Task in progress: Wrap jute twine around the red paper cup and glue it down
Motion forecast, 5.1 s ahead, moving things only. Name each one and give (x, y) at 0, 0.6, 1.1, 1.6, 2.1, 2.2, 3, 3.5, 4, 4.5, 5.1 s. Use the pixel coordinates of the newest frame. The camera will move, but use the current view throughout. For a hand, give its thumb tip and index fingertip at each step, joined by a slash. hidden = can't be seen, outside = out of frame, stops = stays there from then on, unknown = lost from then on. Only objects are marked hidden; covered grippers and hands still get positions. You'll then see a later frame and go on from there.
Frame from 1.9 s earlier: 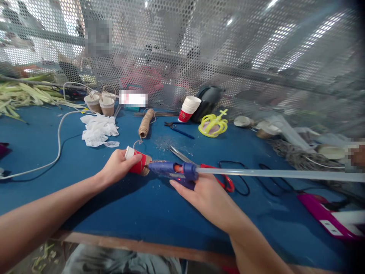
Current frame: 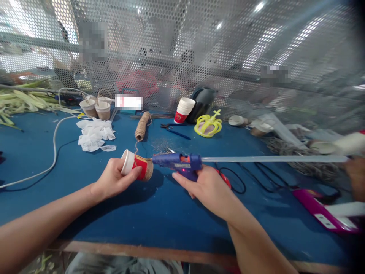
red paper cup with twine-wrapped base: (138, 166) (142, 173) (148, 177) (147, 180) (145, 179) (145, 180) (147, 182) (146, 181) (146, 180) (139, 170) (138, 165)
blue hot glue gun: (178, 163) (184, 136) (181, 141) stops
jute twine strand: (136, 146) (136, 146) (136, 146) (152, 154) (161, 159) (161, 159) (159, 160) (158, 160) (156, 159) (137, 148) (137, 148)
left hand: (140, 170)/(129, 182) (147, 172)/(138, 184) (155, 168)/(145, 178) (153, 173)/(144, 184) (150, 170)/(146, 179) (151, 170)/(146, 180) (149, 178)/(146, 189) (147, 180)/(143, 193) (146, 184)/(137, 197) (143, 158)/(141, 166) (142, 155)/(146, 160)
right hand: (175, 172)/(177, 180) (183, 136)/(185, 145) (165, 138)/(166, 150) (150, 160)/(148, 160) (159, 156)/(158, 156) (159, 156)/(158, 156) (155, 159)/(154, 163) (153, 161)/(153, 165) (151, 163)/(152, 167) (157, 153)/(157, 160) (149, 168)/(151, 167)

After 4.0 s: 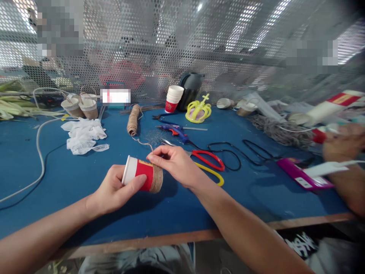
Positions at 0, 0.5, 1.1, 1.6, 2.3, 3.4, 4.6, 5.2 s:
red paper cup with twine-wrapped base: (144, 175) (136, 166) (134, 161) (137, 155) (144, 172) (136, 164) (132, 159) (132, 158)
blue hot glue gun: (175, 131) (175, 131) (175, 131) (175, 131) (175, 131) (175, 131) (168, 155) (165, 162)
jute twine strand: (151, 152) (122, 139) stops
left hand: (145, 178)/(138, 193) (138, 153)/(137, 161) (137, 151)/(142, 154) (139, 157)/(142, 156) (150, 176)/(147, 182) (142, 160)/(135, 170) (137, 153)/(133, 163) (137, 150)/(136, 159)
right hand: (147, 157)/(149, 161) (152, 146)/(153, 153) (146, 162)/(147, 160) (150, 157)/(155, 158) (144, 162)/(142, 160) (169, 132)/(169, 130) (166, 164)/(168, 165) (168, 167)/(168, 169)

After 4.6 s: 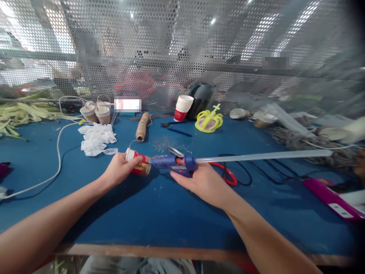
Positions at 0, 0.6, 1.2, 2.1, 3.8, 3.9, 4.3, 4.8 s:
blue hot glue gun: (174, 163) (171, 169) (170, 172) (172, 168) (174, 167) (174, 165) (175, 162) (177, 162)
right hand: (172, 172)/(173, 173) (173, 175)/(173, 177) (173, 177)/(175, 180) (174, 173)/(172, 175) (175, 172)/(175, 176) (175, 171)/(174, 173) (175, 170)/(182, 178) (175, 171)/(184, 179)

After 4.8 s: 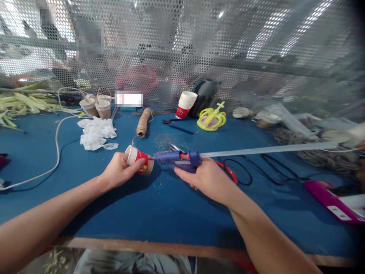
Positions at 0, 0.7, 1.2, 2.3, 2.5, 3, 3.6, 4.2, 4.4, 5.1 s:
blue hot glue gun: (179, 159) (178, 158) (177, 160) (176, 157) (177, 159) (172, 168) (176, 157) (177, 157) (175, 162) (188, 143)
left hand: (144, 160)/(136, 170) (144, 162)/(134, 171) (144, 159)/(141, 166) (145, 162)/(132, 173) (144, 158)/(139, 167) (144, 154)/(142, 162) (145, 159)/(135, 169) (145, 160)/(135, 170) (144, 156)/(143, 163) (143, 153)/(135, 163)
right hand: (176, 168)/(184, 177) (175, 167)/(185, 176) (176, 168)/(179, 175) (175, 165)/(179, 174) (175, 168)/(179, 175) (175, 174)/(175, 177) (175, 165)/(177, 170) (175, 165)/(182, 175) (175, 169)/(177, 175) (181, 153)/(187, 158)

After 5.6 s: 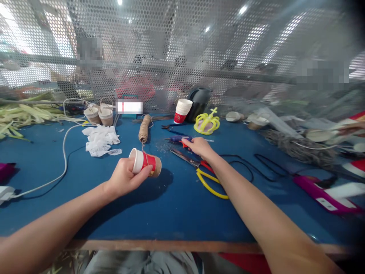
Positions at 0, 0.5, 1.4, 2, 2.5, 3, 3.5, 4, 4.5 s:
red paper cup with twine-wrapped base: (146, 164) (151, 170) (152, 177) (154, 178) (154, 178) (153, 177) (153, 178) (153, 177) (145, 165)
jute twine strand: (143, 147) (149, 148) (167, 160) (166, 160) (165, 161) (165, 162) (165, 161) (165, 160) (149, 150)
left hand: (150, 167)/(143, 178) (154, 176)/(146, 187) (157, 170)/(152, 179) (159, 174)/(150, 184) (158, 177)/(147, 190) (157, 176)/(144, 190) (156, 178)/(143, 193) (157, 177)/(145, 191) (149, 154)/(149, 160)
right hand: (181, 139)/(189, 148) (147, 153)/(144, 159) (163, 152)/(164, 157) (161, 154)/(162, 160) (158, 160)/(161, 164) (159, 159)/(161, 164) (156, 164)/(160, 168) (155, 164)/(160, 169) (156, 163)/(158, 157)

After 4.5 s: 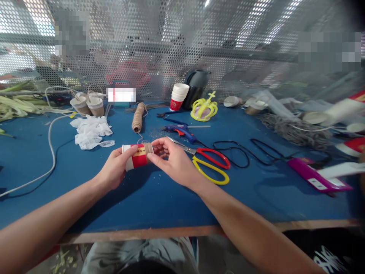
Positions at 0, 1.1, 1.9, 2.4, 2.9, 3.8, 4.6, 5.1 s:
red paper cup with twine-wrapped base: (138, 155) (140, 157) (142, 156) (145, 163) (145, 169) (138, 157) stops
blue hot glue gun: (181, 131) (181, 131) (181, 131) (181, 131) (181, 131) (178, 120) (181, 139) (173, 152)
left hand: (141, 144)/(143, 150) (145, 149)/(146, 153) (146, 153)/(147, 154) (149, 164)/(145, 170) (149, 161)/(138, 173) (142, 153)/(133, 165) (139, 149)/(134, 160) (140, 149)/(138, 159)
right hand: (150, 154)/(152, 147) (151, 160)/(152, 150) (155, 150)/(155, 145) (156, 146)/(145, 151) (151, 153)/(136, 161) (182, 134)/(183, 128) (174, 153)/(173, 158) (170, 162)/(179, 171)

